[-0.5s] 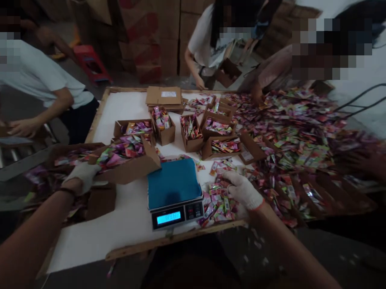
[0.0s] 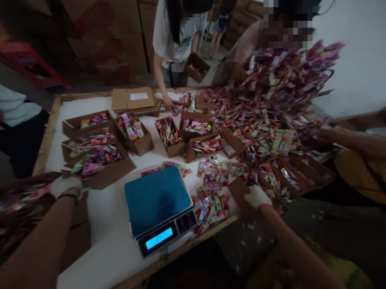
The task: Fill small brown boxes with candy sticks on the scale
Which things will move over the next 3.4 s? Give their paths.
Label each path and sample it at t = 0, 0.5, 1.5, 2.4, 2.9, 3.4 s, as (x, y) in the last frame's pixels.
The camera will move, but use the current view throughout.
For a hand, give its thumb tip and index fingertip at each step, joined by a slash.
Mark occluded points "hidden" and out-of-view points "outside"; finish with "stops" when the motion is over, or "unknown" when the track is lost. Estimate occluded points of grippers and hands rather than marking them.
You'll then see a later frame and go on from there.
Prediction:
small brown box of candy sticks: (249, 193) (168, 193) (155, 199) stops
few wrapped candy sticks: hidden hidden (205, 190) (190, 191) hidden hidden
right hand: (246, 194)/(242, 194) (182, 211)/(180, 216) (210, 199)/(207, 193) (200, 188)/(208, 192) (199, 207)/(181, 209) (196, 196)/(188, 204)

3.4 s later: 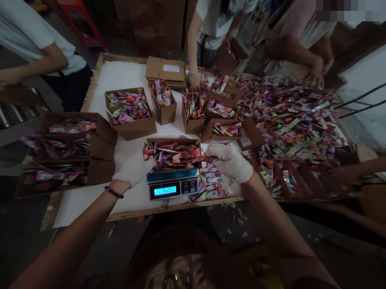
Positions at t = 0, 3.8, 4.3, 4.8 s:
small brown box of candy sticks: (173, 156) (132, 119) stops
small brown box of candy sticks: hidden (164, 157) (94, 158) (94, 158)
small brown box of candy sticks: (63, 176) (63, 176) (73, 155) (82, 133)
small brown box of candy sticks: (63, 149) (63, 149) (70, 132) (79, 111)
small brown box of candy sticks: (74, 126) (74, 126) (79, 113) (87, 93)
right hand: (208, 158)/(200, 162) (164, 160)/(152, 159) (210, 170)/(204, 167) (206, 195)/(202, 194)

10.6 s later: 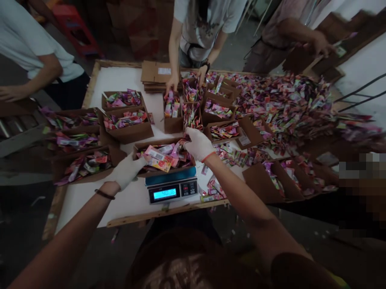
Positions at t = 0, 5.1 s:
small brown box of candy sticks: (164, 157) (83, 163)
right hand: (182, 141)/(183, 137) (222, 164)/(217, 166)

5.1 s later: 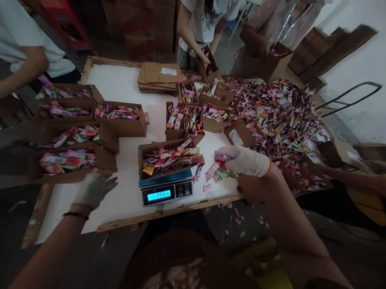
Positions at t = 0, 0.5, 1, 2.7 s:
handful of candy sticks: (222, 163) (172, 158) (231, 143) (221, 163)
right hand: (216, 165)/(211, 167) (183, 155)/(165, 151) (224, 147)/(224, 134) (227, 163)/(219, 161)

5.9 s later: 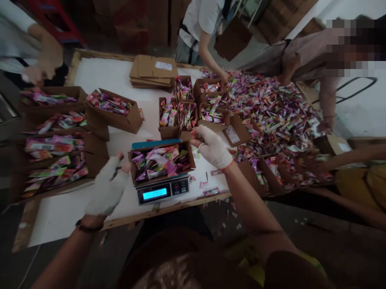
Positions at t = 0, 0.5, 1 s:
left hand: (131, 163)/(126, 158) (115, 203)/(111, 202) (124, 199)/(119, 195)

